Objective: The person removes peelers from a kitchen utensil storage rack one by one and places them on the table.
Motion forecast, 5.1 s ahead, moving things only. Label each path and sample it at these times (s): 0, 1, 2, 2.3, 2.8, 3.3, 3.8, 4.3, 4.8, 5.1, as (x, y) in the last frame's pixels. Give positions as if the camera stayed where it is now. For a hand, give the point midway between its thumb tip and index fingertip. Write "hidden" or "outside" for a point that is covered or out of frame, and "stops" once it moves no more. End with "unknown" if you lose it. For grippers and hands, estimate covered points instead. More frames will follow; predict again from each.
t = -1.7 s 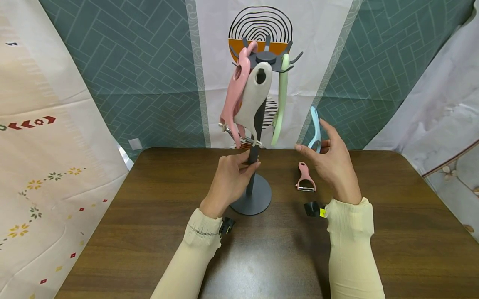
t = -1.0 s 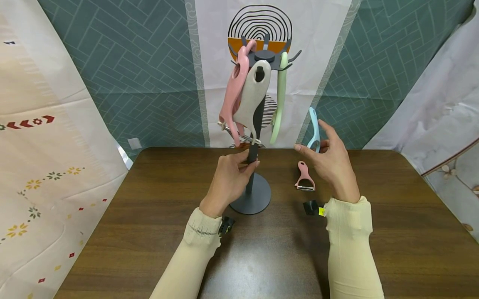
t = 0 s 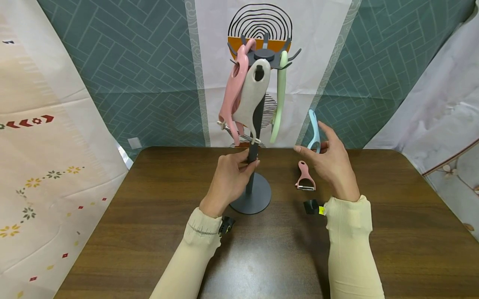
light blue peeler: (316, 136) (317, 138) (319, 140) (319, 140) (322, 140) (322, 141) (322, 142) (324, 143) stops
right hand: (306, 133) (308, 135) (310, 137) (310, 138) (312, 139) (313, 139) (313, 140) (315, 141) stops

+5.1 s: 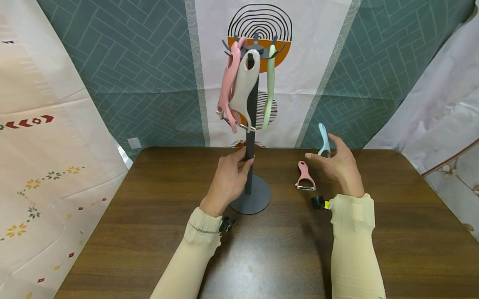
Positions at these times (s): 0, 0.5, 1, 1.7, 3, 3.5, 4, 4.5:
light blue peeler: (326, 145) (326, 146) (327, 146) (330, 147) (332, 151) (332, 154) stops
right hand: (317, 143) (318, 144) (319, 145) (322, 146) (325, 150) (325, 154) (327, 156) (328, 158)

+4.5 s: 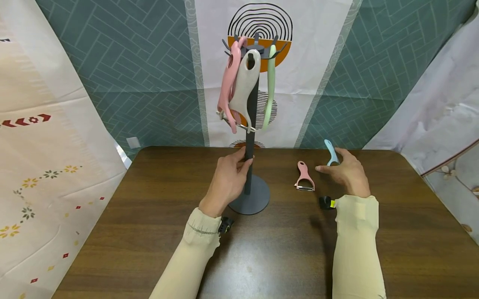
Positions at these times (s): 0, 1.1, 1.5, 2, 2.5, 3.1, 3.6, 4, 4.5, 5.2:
light blue peeler: (333, 157) (333, 160) (333, 162) (333, 163) (333, 164) (333, 165) (333, 167) (332, 167) stops
right hand: (327, 158) (328, 163) (327, 165) (327, 165) (327, 167) (327, 168) (326, 170) (327, 171) (326, 173) (326, 177)

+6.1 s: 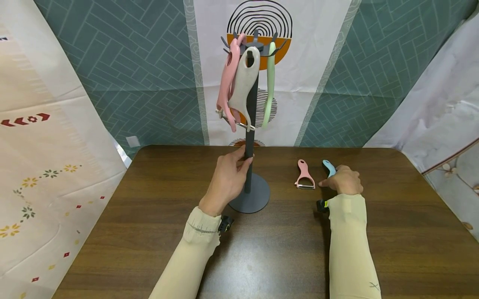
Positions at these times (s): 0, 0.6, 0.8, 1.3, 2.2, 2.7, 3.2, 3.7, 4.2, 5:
right hand: (328, 180) (329, 181) (329, 181) (326, 180) (323, 180) (323, 179) (324, 176) (325, 167) (324, 153) (304, 137)

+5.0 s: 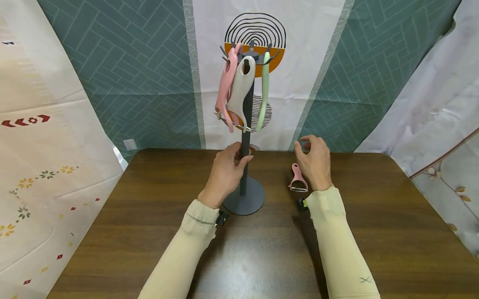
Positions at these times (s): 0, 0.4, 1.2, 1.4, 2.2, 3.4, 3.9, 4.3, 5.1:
right hand: (297, 141) (288, 134) (278, 123) (276, 119) (267, 112) (257, 111) (262, 109) (265, 112) (268, 111)

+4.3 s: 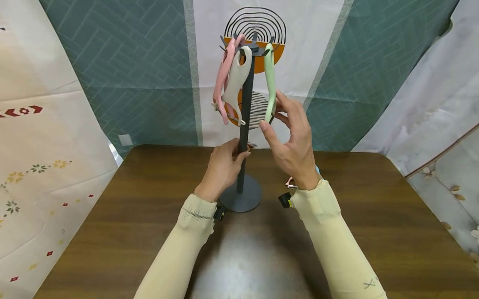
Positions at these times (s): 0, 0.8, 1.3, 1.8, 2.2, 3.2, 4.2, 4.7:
light green peeler: (271, 85) (273, 82) (275, 83) (273, 83) (274, 83) (278, 76) (288, 79) (297, 86)
left hand: (247, 152) (248, 152) (248, 138) (247, 139) (247, 141) stops
right hand: (265, 107) (268, 106) (271, 105) (271, 106) (270, 106) (275, 101) (286, 103) (295, 110)

